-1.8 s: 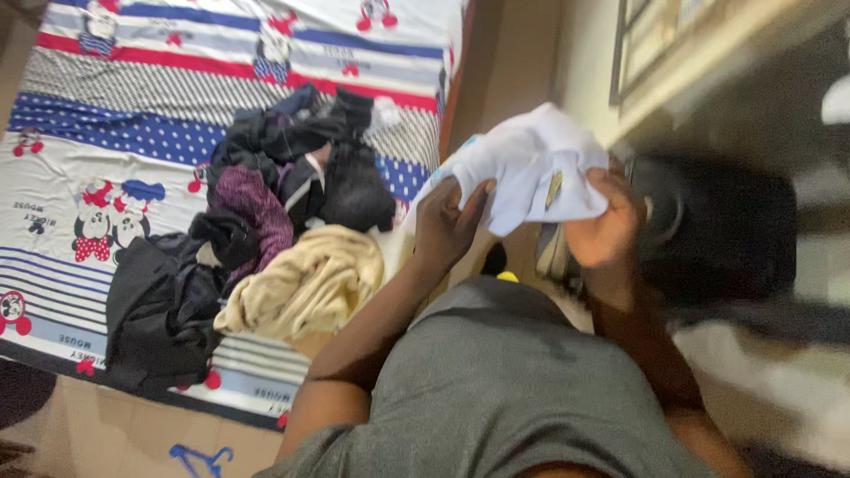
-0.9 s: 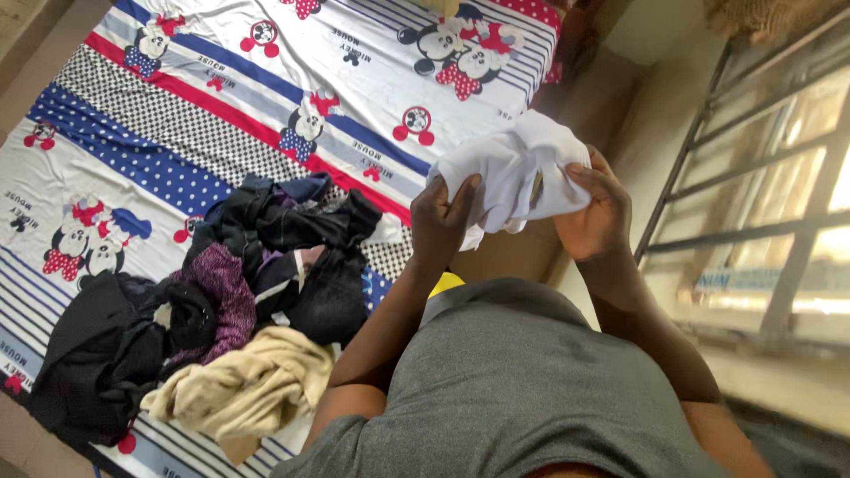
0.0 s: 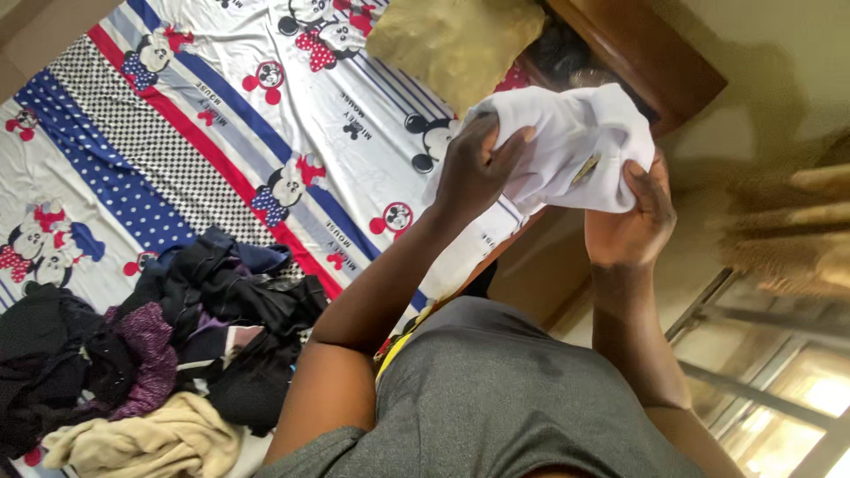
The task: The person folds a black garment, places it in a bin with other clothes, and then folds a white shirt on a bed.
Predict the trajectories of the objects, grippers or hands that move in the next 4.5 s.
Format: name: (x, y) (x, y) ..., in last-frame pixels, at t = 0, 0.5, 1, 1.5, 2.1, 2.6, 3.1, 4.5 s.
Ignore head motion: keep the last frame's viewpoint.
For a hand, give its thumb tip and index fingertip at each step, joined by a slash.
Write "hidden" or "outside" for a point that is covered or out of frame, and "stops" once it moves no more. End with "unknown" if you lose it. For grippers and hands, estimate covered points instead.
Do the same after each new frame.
white shirt with blue crest: (564, 146) (516, 111) (448, 164) (421, 183) (421, 182) (417, 186) (414, 181) (429, 186)
left hand: (527, 131)/(518, 118) (460, 116)/(459, 108) (350, 219)/(353, 216) (351, 231)/(347, 220) (367, 246)/(358, 228) (362, 254)/(360, 245) (342, 223)/(339, 219) (380, 258)/(388, 263)
right hand: (632, 168)/(628, 131) (535, 149)/(525, 133) (373, 257)/(367, 253) (414, 225)/(408, 220) (443, 199)/(438, 199) (471, 189)/(466, 187) (472, 161)/(467, 157) (381, 195)/(373, 185)

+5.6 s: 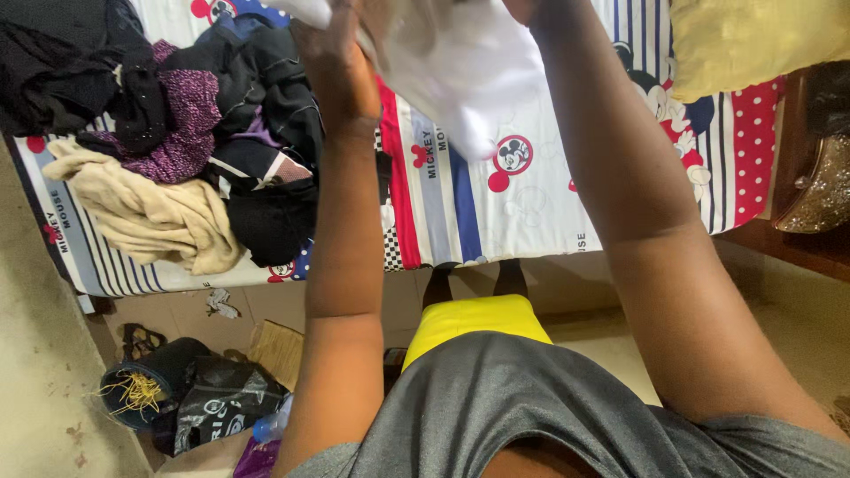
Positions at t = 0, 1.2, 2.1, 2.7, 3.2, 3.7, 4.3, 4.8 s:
white shirt with blue crest: (445, 53) (553, 137) (567, 127) (550, 134) (549, 136) (550, 137) (556, 142) (570, 143)
left hand: (352, 5)/outside (632, 226)/(657, 209) (561, 186)/(574, 181) (567, 175)/(561, 175) (589, 141)/(583, 150) (577, 191)/(570, 183) (558, 185)/(555, 181) (552, 210)/(576, 195)
right hand: (482, 0)/outside (705, 149)/(698, 140) (631, 172)/(624, 156) (671, 164)/(672, 158) (683, 177)/(683, 183) (671, 188)/(667, 188) (571, 234)/(571, 207) (582, 233)/(583, 228)

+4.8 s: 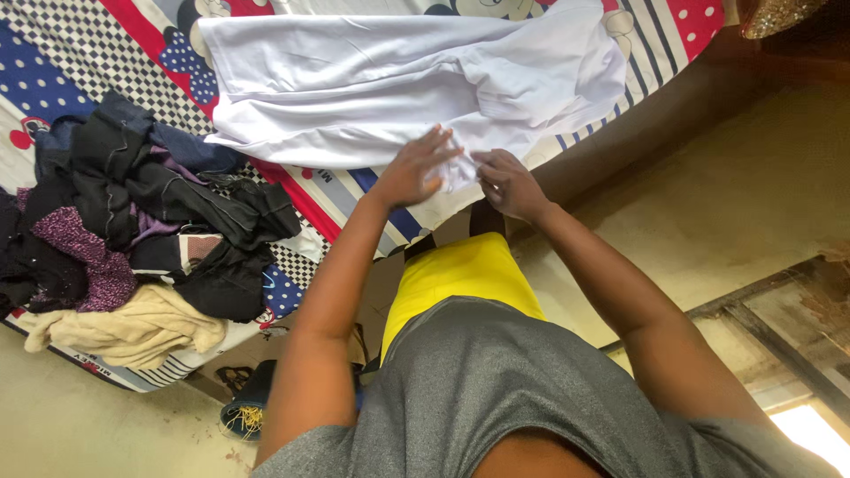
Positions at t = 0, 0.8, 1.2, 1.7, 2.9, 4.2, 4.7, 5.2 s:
white shirt with blue crest: (418, 86) (417, 81) (427, 78) (405, 75) (359, 74) (428, 72) (439, 65) (440, 70)
left hand: (438, 174)/(455, 145) (454, 58)/(448, 48) (435, 37)/(427, 31) (385, 124)/(390, 86) (207, 48)/(192, 50) (335, 105)/(328, 84) (320, 120)/(290, 97) (309, 114)/(302, 111)
right hand: (483, 180)/(481, 174) (515, 58)/(514, 58) (529, 56)/(530, 43) (469, 83)/(469, 67) (359, 62)/(352, 41) (373, 69)/(390, 48) (343, 41)/(336, 12) (339, 39)/(330, 9)

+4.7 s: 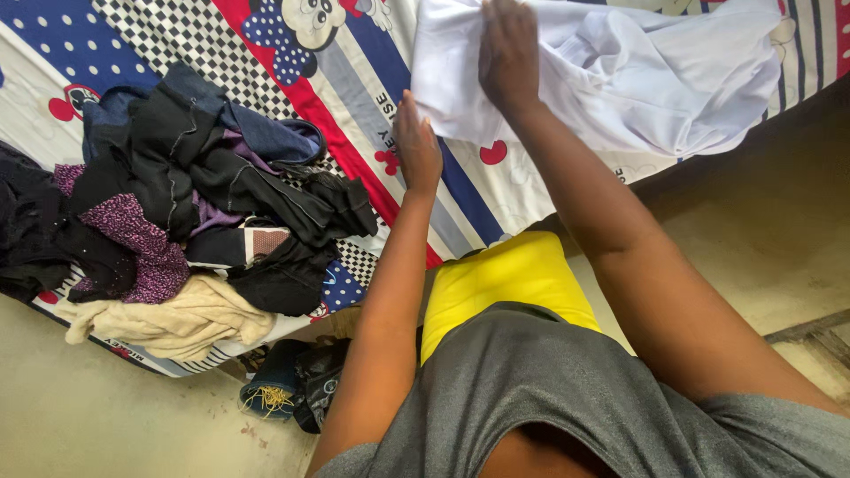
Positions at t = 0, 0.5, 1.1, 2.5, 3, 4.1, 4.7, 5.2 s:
white shirt with blue crest: (598, 73) (594, 78) (586, 90) (630, 80) (648, 82) (650, 59) (650, 66) (677, 144)
left hand: (431, 120)/(405, 93) (417, 112)/(407, 108) (435, 99)/(427, 96) (534, 87)/(500, 54) (582, 128)/(557, 103) (647, 59)/(646, 2) (601, 79)/(571, 83) (577, 182)/(537, 126)
right hand: (486, 35)/(488, 2) (483, 33)/outside (447, 91)/(468, 61) (554, 100)/(560, 62) (584, 91)/(577, 54) (651, 88)/(681, 43) (629, 133)/(663, 89) (721, 167)/(693, 150)

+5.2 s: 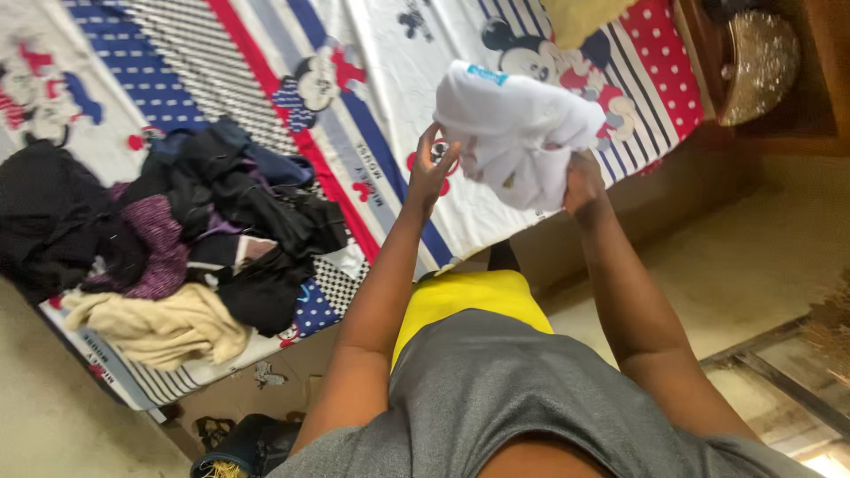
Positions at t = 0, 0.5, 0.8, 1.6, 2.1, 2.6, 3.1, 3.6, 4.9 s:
white shirt with blue crest: (518, 130) (397, 233) (345, 293) (244, 476) outside outside outside outside outside
left hand: (456, 148)/(438, 126) (332, 264)/(324, 221) (290, 357)/(272, 321) outside outside outside outside outside outside
right hand: (548, 144)/(535, 139) (459, 202)/(433, 202) (418, 228)/(389, 224) (270, 447)/(264, 413) outside outside outside outside outside

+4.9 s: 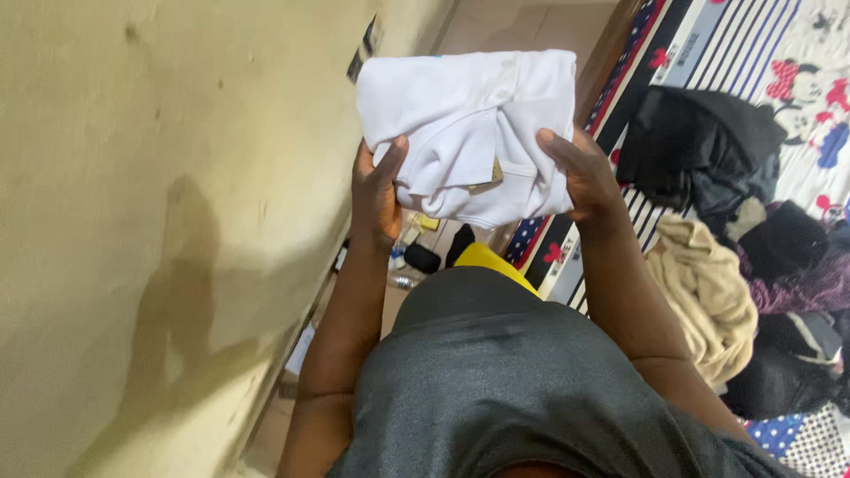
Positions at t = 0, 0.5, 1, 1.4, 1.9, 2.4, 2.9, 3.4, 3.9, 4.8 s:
white shirt with blue crest: (467, 135) (556, 25) outside outside outside outside outside outside outside outside
left hand: (403, 139)/(398, 116) (488, 10)/outside outside outside outside outside outside outside outside outside
right hand: (548, 132)/(516, 115) (641, 23)/(609, 16) (692, 12)/(666, 7) outside outside outside outside outside outside outside

